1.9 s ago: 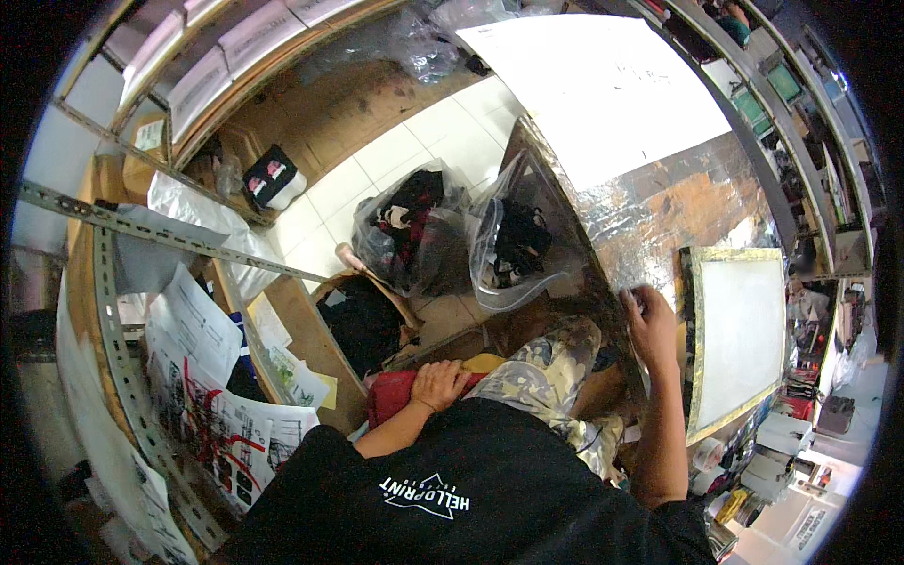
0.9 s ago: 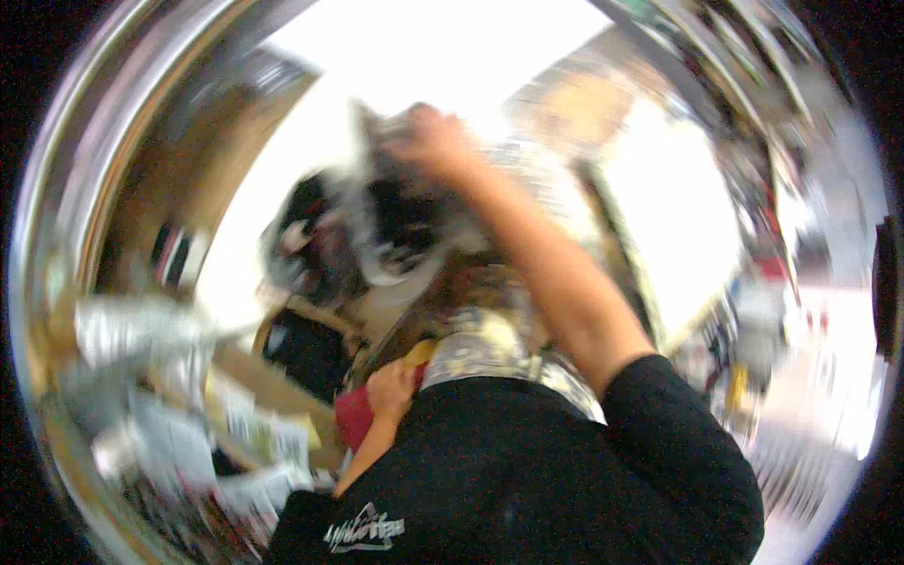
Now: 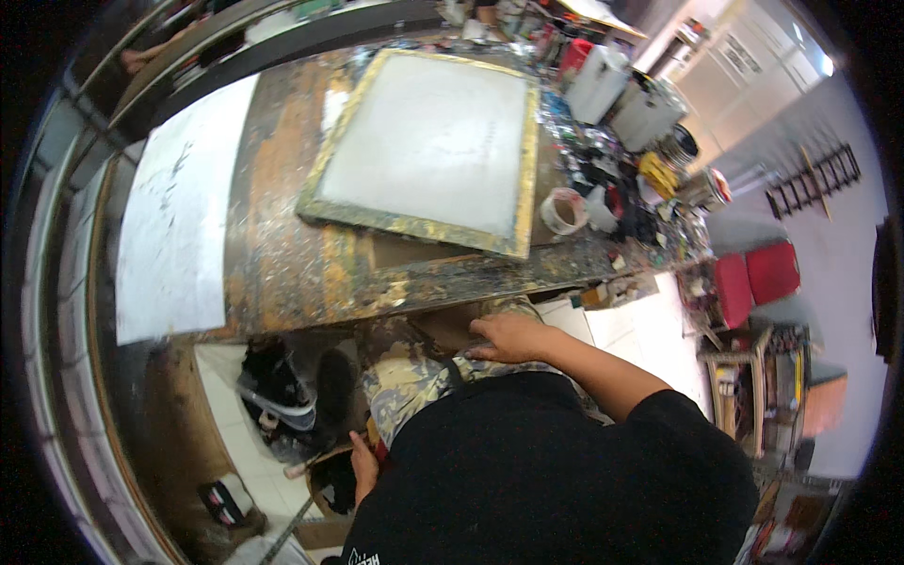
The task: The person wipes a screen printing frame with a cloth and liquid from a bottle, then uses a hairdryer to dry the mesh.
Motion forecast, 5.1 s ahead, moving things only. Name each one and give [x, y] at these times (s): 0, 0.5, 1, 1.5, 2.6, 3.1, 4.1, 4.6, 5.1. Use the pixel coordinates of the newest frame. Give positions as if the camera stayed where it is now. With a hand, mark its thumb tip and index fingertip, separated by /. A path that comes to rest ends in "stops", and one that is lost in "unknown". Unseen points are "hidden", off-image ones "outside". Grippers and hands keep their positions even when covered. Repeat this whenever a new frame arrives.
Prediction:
pale pink hairdryer with cord: [295, 470] [295, 470] [295, 470] [295, 470] [295, 459] [255, 452] [148, 399] [164, 252] outside
left hand: [352, 431]/[370, 440] [355, 453]/[362, 459] [370, 464]/[380, 470] [334, 452]/[338, 449] [319, 453]/[330, 446] [305, 459]/[317, 455] [319, 426]/[322, 394] [326, 403]/[329, 404] [313, 442]/[316, 436]
right hand: [468, 355]/[479, 334] [302, 362]/[293, 347] [196, 330]/[175, 293] [197, 322]/[171, 295] [192, 339]/[169, 299] [196, 328]/[172, 295] [258, 308]/[256, 336] unknown

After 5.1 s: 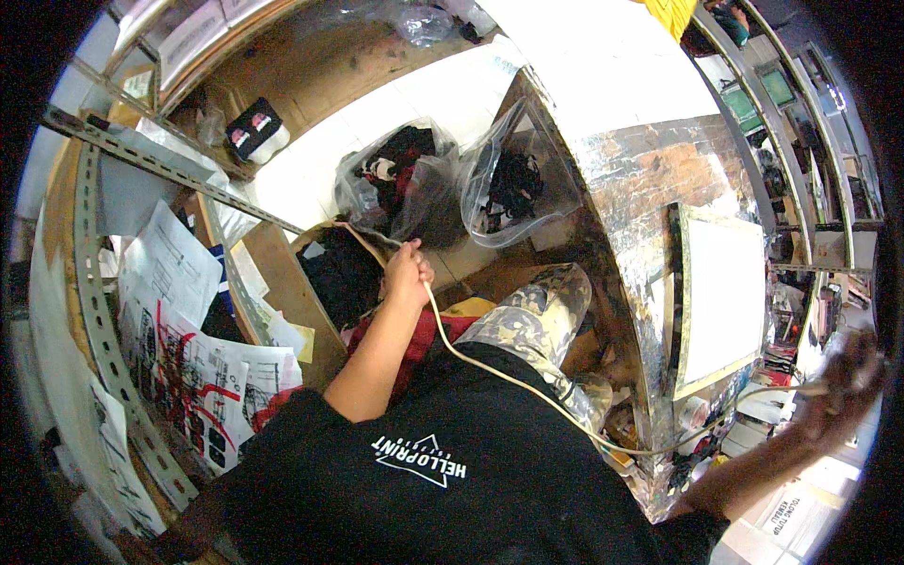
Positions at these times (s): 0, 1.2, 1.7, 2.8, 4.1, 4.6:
pale pink hairdryer with cord: [862, 360] [585, 96] [571, 93] hidden hidden hidden
left hand: [410, 241]/[419, 242] [386, 267]/[380, 291] [387, 281]/[373, 280] [348, 294]/[330, 291] [335, 297]/[314, 277] [345, 283]/[322, 272]
right hand: [861, 337]/[852, 307] [602, 137]/[611, 121] [587, 133]/[599, 123] [611, 137]/[626, 135] [637, 140]/[645, 128] [618, 132]/[635, 124]

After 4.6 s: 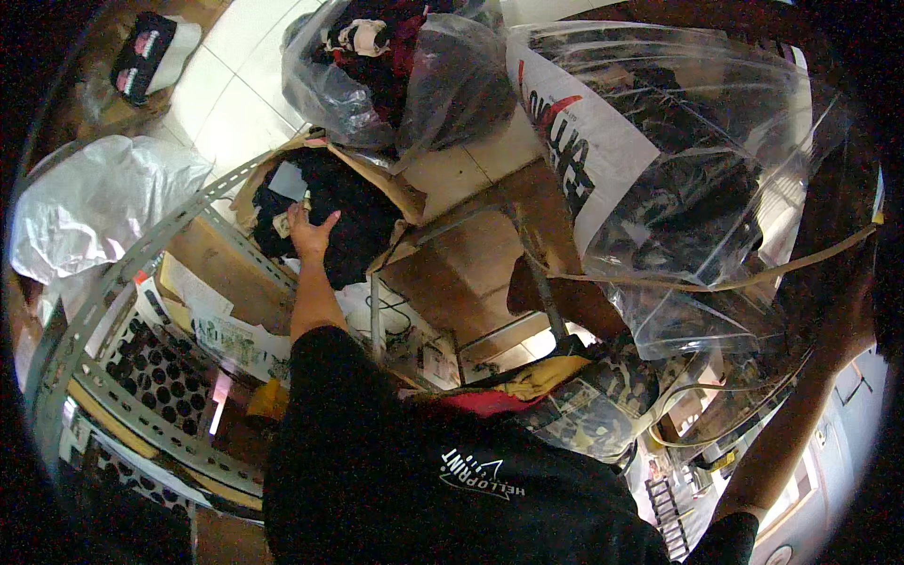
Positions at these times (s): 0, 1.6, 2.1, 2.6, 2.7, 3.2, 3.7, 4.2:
beige extension socket block: [287, 222] [287, 214] [280, 218] [310, 184] [315, 186] [311, 195] stops
left hand: [336, 216]/[301, 203] [300, 205]/[290, 210] [290, 216]/[277, 218] [331, 177]/[310, 175] [342, 179]/[316, 173] [381, 196]/[366, 196] [491, 156]/[507, 170] [338, 193]/[332, 203]

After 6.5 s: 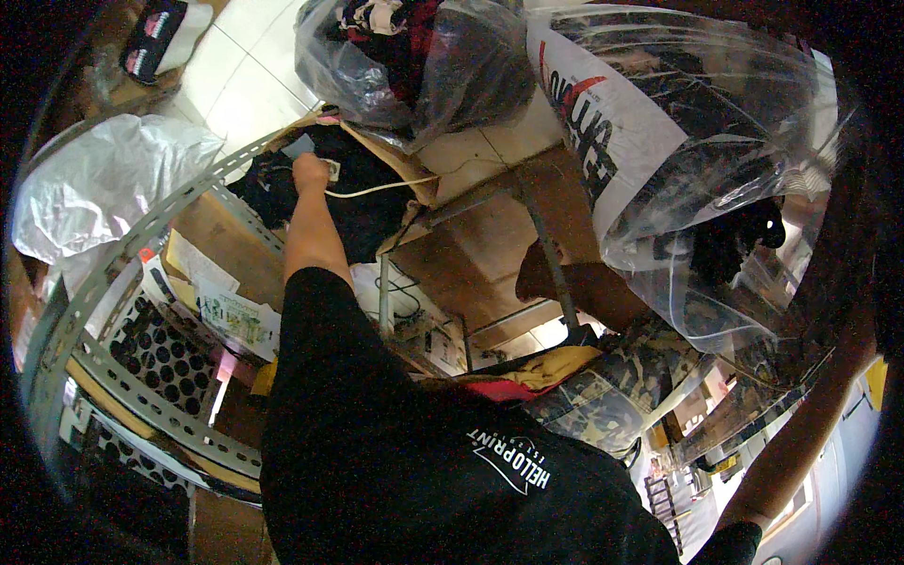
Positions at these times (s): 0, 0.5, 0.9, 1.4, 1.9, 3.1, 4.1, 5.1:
pale pink hairdryer with cord: hidden hidden hidden hidden hidden [730, 494] [749, 480] [719, 463]
left hand: [320, 166]/[315, 165] [312, 175]/[308, 174] [320, 177]/[317, 173] [319, 180]/[317, 180] [322, 164]/[295, 178] [763, 501]/[755, 478] [865, 358]/[865, 298] [825, 354]/[805, 316]

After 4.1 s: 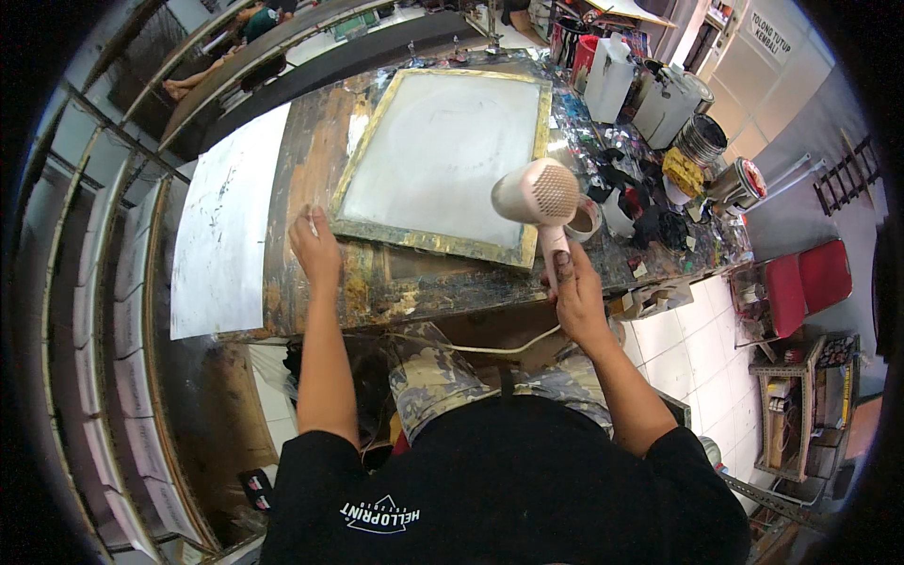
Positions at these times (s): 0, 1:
pale pink hairdryer with cord: [541, 201] [561, 248]
left hand: [311, 213]/[312, 215] [314, 299]/[323, 309]
right hand: [552, 252]/[542, 259] [575, 296]/[572, 281]

